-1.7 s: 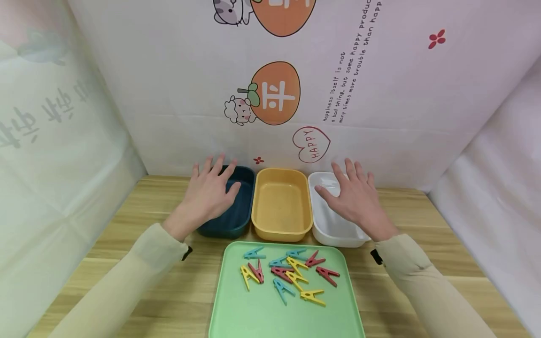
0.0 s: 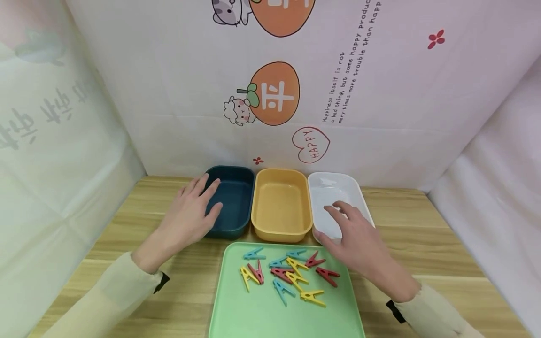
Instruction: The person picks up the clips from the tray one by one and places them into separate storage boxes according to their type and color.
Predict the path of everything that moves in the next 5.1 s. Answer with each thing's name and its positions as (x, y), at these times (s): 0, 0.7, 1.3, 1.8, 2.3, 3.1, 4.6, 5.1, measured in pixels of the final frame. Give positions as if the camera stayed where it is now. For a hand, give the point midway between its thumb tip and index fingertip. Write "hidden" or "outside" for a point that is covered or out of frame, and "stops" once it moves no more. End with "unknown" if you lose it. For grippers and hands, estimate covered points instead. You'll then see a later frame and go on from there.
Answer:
yellow plastic clip: (312, 297) (312, 297) (312, 297) (312, 297) (312, 297) (312, 297) (318, 290) (311, 263)
left hand: (225, 192) (208, 204) (200, 213) (200, 216) (200, 219) stops
right hand: (325, 220) (320, 255) (317, 282) (320, 296) (323, 302) (324, 301) (330, 291) (326, 265)

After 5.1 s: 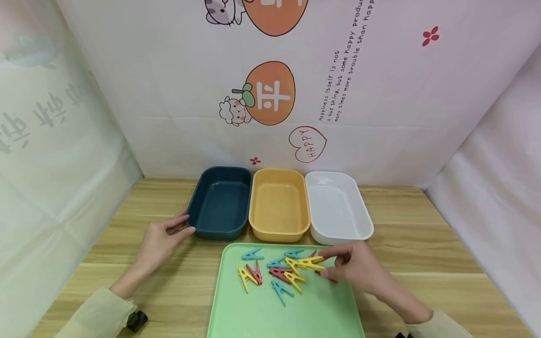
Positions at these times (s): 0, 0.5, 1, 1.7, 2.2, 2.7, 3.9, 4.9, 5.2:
yellow plastic clip: (309, 263) (292, 228) (266, 204) (229, 196) (219, 197) (216, 200) (219, 214) stops
right hand: (324, 264) (305, 232) (278, 206) (240, 196) (230, 197) (226, 199) (236, 216) (287, 248) (300, 256)

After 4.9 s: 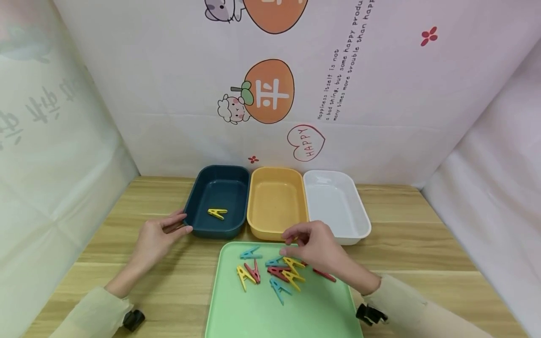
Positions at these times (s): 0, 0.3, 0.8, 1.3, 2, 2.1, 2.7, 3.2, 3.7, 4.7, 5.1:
right hand: (286, 247) (299, 255) (311, 262) (327, 265) (331, 273) (331, 275) (329, 276) (331, 279) (332, 276) (334, 275) (337, 271)

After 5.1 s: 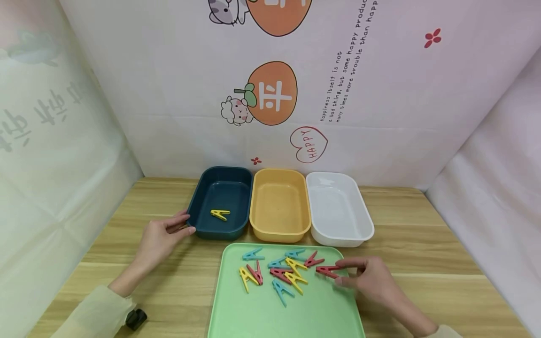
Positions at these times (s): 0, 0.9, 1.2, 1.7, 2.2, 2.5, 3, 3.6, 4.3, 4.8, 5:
red plastic clip: (327, 271) (323, 243) (318, 229) (301, 213) (284, 199) (276, 197) (273, 199) (270, 208) stops
right hand: (339, 274) (336, 245) (332, 231) (315, 215) (295, 199) (287, 198) (283, 199) (281, 201) (284, 202) (296, 212) (301, 219)

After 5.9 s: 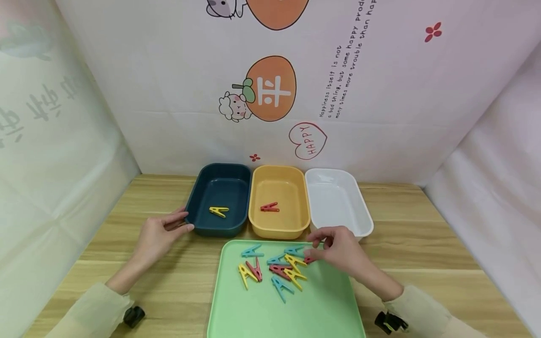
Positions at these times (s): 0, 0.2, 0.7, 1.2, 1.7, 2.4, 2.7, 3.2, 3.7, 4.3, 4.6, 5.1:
yellow plastic clip: (294, 275) (294, 275) (294, 275) (294, 275) (295, 276) (299, 278) (304, 280) (306, 279) (310, 280) (312, 279) (313, 280) (316, 275)
right hand: (311, 249) (313, 254) (312, 263) (305, 278) (304, 284) (311, 287) (314, 287) (317, 286) (321, 284) (323, 283) (325, 284) (328, 280)

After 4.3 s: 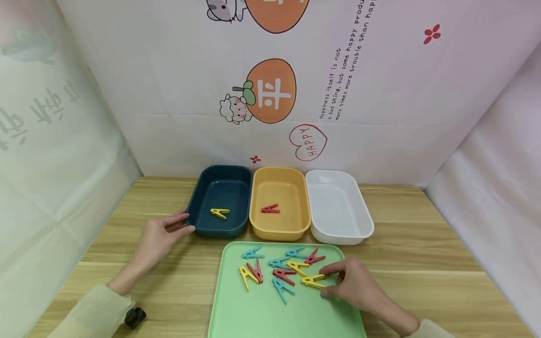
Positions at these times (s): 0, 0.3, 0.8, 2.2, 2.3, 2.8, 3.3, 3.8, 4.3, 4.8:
yellow plastic clip: (313, 281) (313, 282) (317, 276) (302, 241) (301, 237) (283, 217) (262, 205) (242, 195) (226, 191) (224, 193)
right hand: (324, 285) (325, 286) (329, 281) (315, 243) (313, 239) (296, 220) (274, 206) (254, 197) (237, 193) (235, 194)

